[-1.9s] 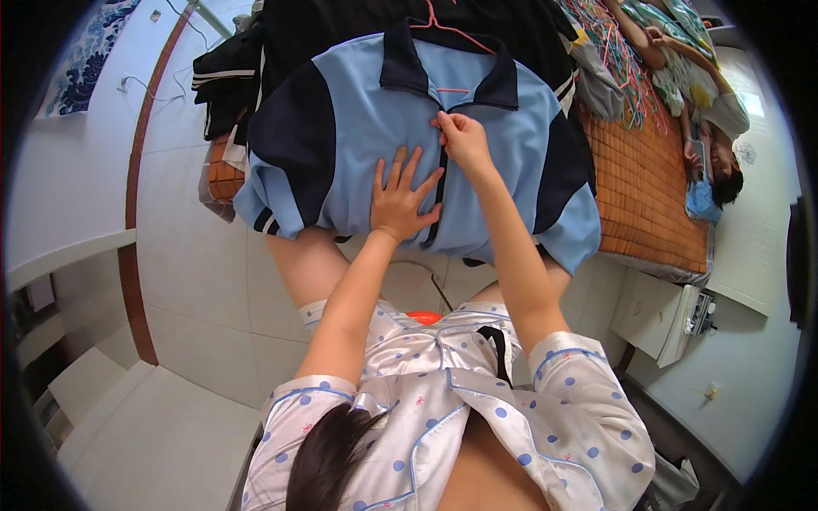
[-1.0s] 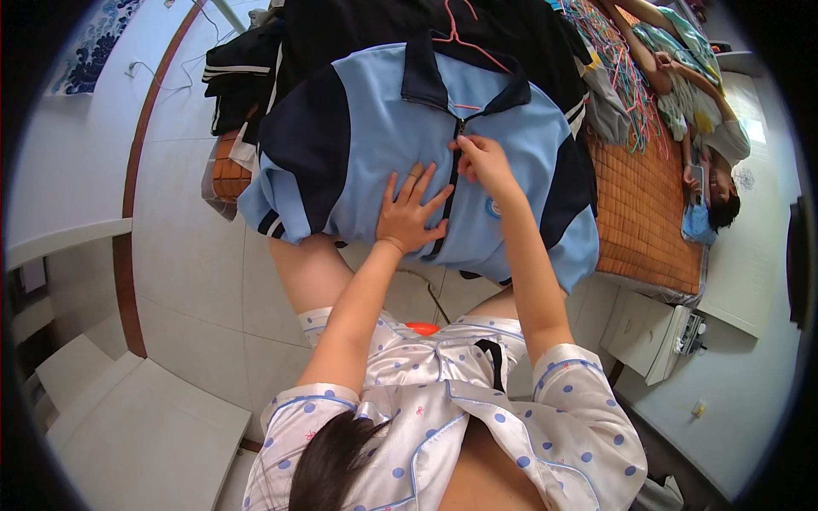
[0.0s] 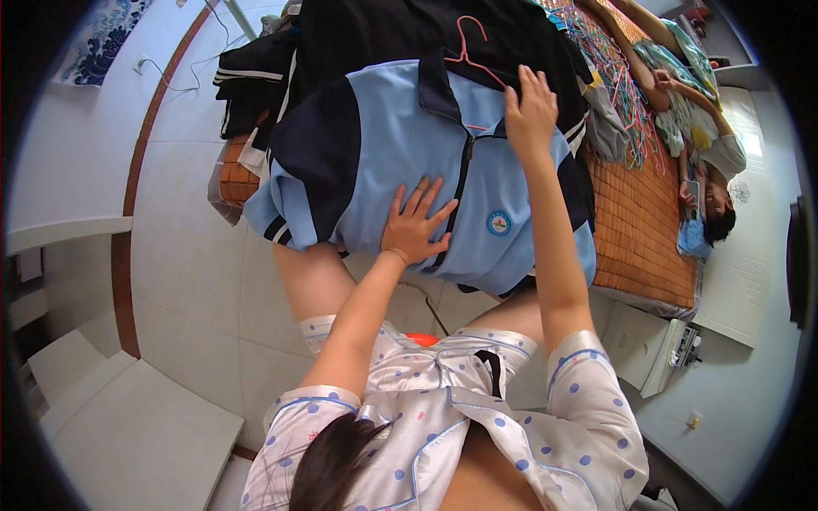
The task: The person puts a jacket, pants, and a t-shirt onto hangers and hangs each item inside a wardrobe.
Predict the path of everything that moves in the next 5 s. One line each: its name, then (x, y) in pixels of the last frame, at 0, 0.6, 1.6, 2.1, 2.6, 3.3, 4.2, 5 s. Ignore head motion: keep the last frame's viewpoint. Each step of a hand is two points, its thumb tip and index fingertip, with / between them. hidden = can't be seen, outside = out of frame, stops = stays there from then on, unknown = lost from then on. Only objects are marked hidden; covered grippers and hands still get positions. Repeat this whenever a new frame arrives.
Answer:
light blue and navy jacket: (432, 169) (447, 205) (575, 272) (724, 364) (690, 418) (661, 457) (650, 474) (633, 490)
pink hanger: (465, 61) (546, 141) (765, 267) hidden hidden hidden outside outside
right hand: (508, 91)/(521, 69) (549, 170)/(567, 164) (745, 287)/(754, 295) unknown

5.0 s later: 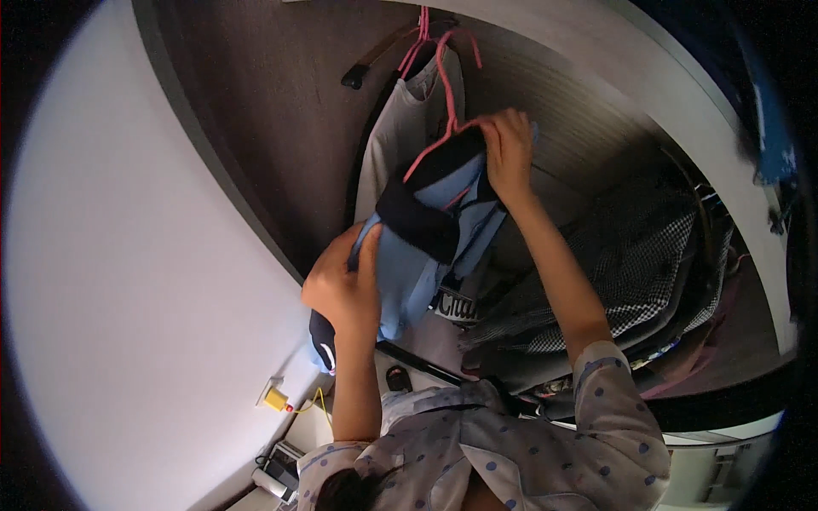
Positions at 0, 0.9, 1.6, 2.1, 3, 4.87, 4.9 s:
light blue and navy jacket: (415, 243) (415, 133) (388, 158) (528, 444) stops
pink hanger: (452, 128) (437, 38) (422, 44) (422, 44) hidden hidden hidden
left hand: (370, 230)/(357, 229) (395, 143)/(388, 148) (373, 212)/(356, 204) (377, 338)/(365, 327) (585, 498)/(578, 503) outside outside
right hand: (479, 124)/(482, 120) (464, 53)/(468, 55) (391, 264)/(398, 249) (500, 358)/(492, 351) outside outside outside

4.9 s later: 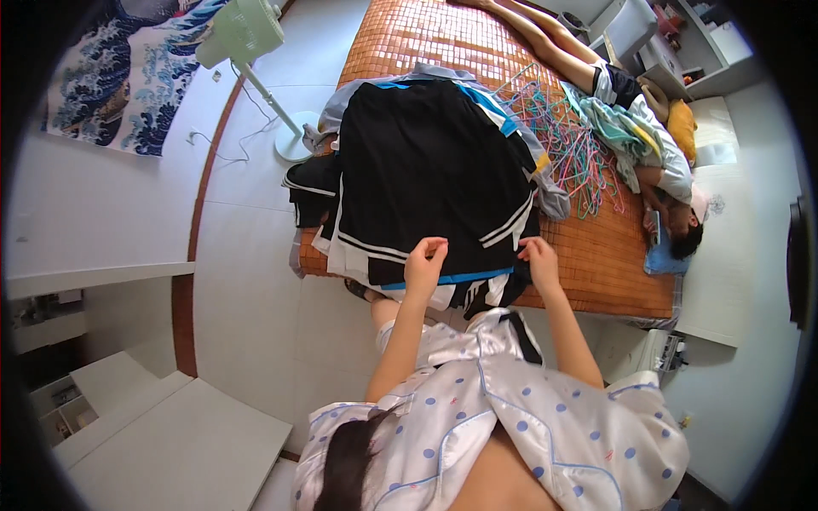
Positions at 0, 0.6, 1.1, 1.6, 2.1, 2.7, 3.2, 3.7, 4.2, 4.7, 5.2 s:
black shorts with white stripes: (428, 172) (427, 181) (426, 183) (438, 259) (437, 253) (447, 278) (448, 277) (451, 280) (461, 317) (483, 351) (466, 329)
left hand: (447, 245)/(447, 240) (412, 263)/(403, 241) (402, 240)/(400, 233) (416, 320)/(411, 325) (380, 221)/(349, 208) (454, 308)/(459, 301) (449, 313)/(451, 316) (446, 308)/(451, 314) (436, 284)/(439, 268) (452, 337)/(453, 323) (377, 309)/(370, 309)
right hand: (530, 242)/(522, 242) (480, 230)/(492, 217) (490, 219)/(490, 218) (464, 319)/(468, 324) (468, 310)/(467, 308) (436, 270)/(461, 242) (441, 247)/(468, 233) (444, 252)/(456, 239) (510, 319)/(498, 306) (534, 344)/(523, 330) (566, 344)/(562, 326)

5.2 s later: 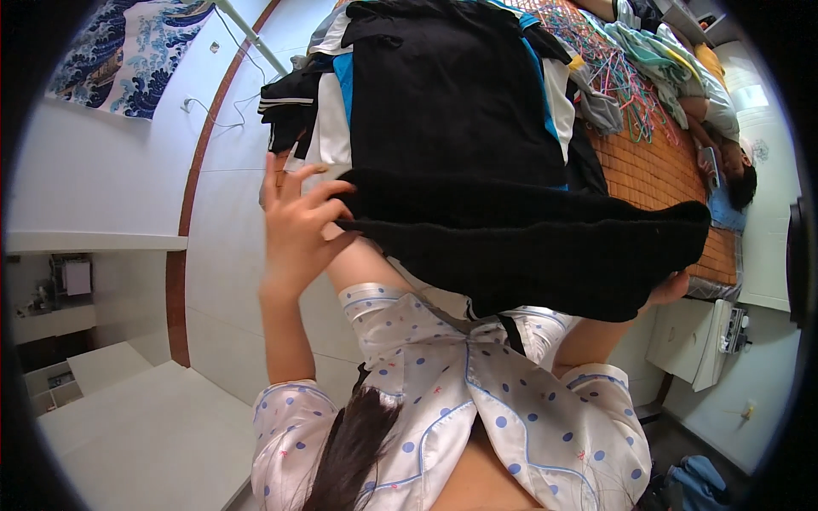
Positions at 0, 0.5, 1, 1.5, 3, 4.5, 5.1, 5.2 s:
black shorts with white stripes: (518, 249) (477, 202) (482, 344) (465, 191) (461, 181) (457, 189) stops
purple hanger: hidden hidden hidden hidden hidden (582, 42) (597, 78) (596, 89)
left hand: (355, 224)/(339, 219) (307, 177)/(295, 174) (256, 441)/(226, 401) (415, 101)/(397, 63) (471, 167)/(463, 142) (473, 175)/(463, 150) (473, 165)/(465, 140) (472, 161)/(466, 139)
right hand: (684, 271)/(676, 236) (645, 158)/(634, 155) (683, 298)/(692, 283) (558, 129)/(566, 112) (595, 97)/(600, 91) (581, 44)/(584, 57) (596, 155)/(607, 184) (585, 176)/(599, 206)

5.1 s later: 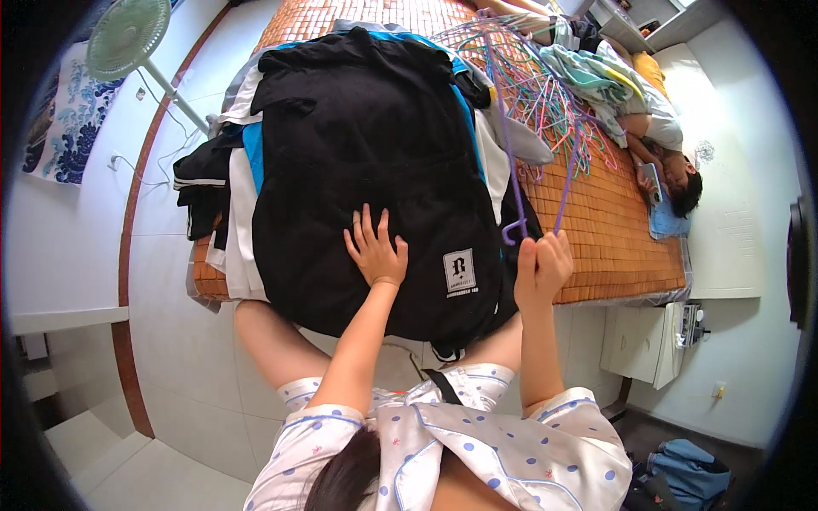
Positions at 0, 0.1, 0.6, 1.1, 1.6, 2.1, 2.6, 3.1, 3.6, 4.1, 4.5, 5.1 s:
purple hanger: (530, 141) (530, 159) (400, 256) (338, 285) (333, 286) (309, 278) (307, 307) (314, 323) (381, 317) (356, 281) (357, 275) (359, 272)
light pink hanger: hidden (511, 50) (450, 154) (422, 163) (441, 145) (459, 217) (425, 262) (426, 271) (426, 271) (426, 271) (422, 267) (419, 267)
green hanger: hidden hidden hidden (335, 76) (335, 76) (314, 156) (322, 193) (322, 193) (322, 193) (322, 193) (315, 191) (302, 197)
coral pink hanger: hidden hidden hidden (315, 72) (315, 72) (292, 138) (313, 145) stops
pale lavender hanger: hidden hidden hidden (327, 55) (327, 55) (302, 95) (317, 97) stops
left hand: (395, 236)/(384, 210) (393, 233)/(385, 209) (333, 225)/(366, 202) (308, 291)/(328, 289) (309, 291)/(326, 278) (300, 293)/(313, 277) (311, 324)/(312, 299) (362, 340)/(305, 291) (334, 295)/(330, 281) (326, 238)/(320, 245) (326, 234)/(323, 249) (328, 231)/(325, 247)
right hand: (527, 233)/(539, 261) (515, 263)/(531, 292) (423, 395)/(433, 397) (371, 350)/(362, 345) (385, 203)/(395, 188) (405, 297)/(427, 294) (387, 299)/(390, 268) (409, 386)/(385, 348) (471, 319)/(450, 311) (403, 209)/(413, 192) (401, 195)/(408, 184) (405, 191)/(405, 177)

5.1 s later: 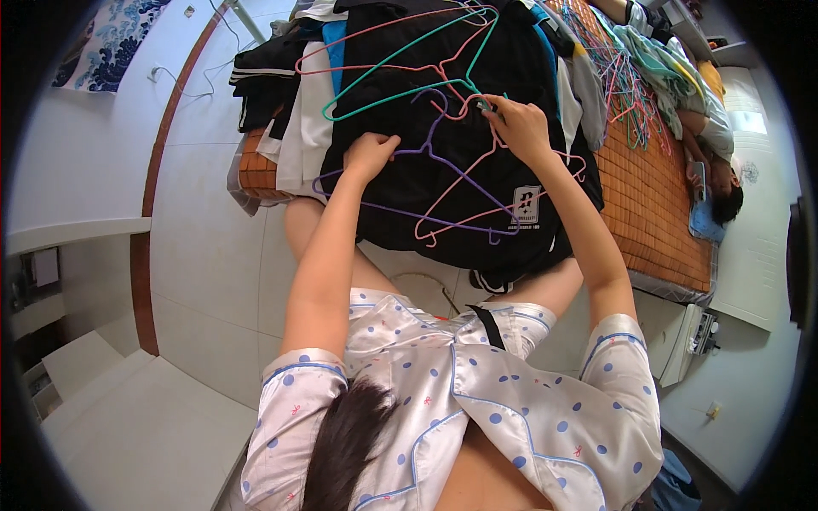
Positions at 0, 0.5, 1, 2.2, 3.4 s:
purple hanger: (422, 185) (422, 183) (421, 185) (416, 193) (423, 141)
light pink hanger: (500, 179) (550, 129) (606, 199) (535, 181) (544, 186)
green hanger: (415, 70) (475, 19) (545, 106) (489, 153) (504, 115)
left hand: (399, 138)/(390, 155) (399, 136)/(390, 155) (399, 139)/(394, 151) (385, 129)/(385, 150) (406, 82)/(399, 88)
right hand: (487, 112)/(488, 100) (595, 50)/(603, 48) (706, 125)/(701, 121) (528, 131)/(534, 142) (599, 184)/(582, 197)

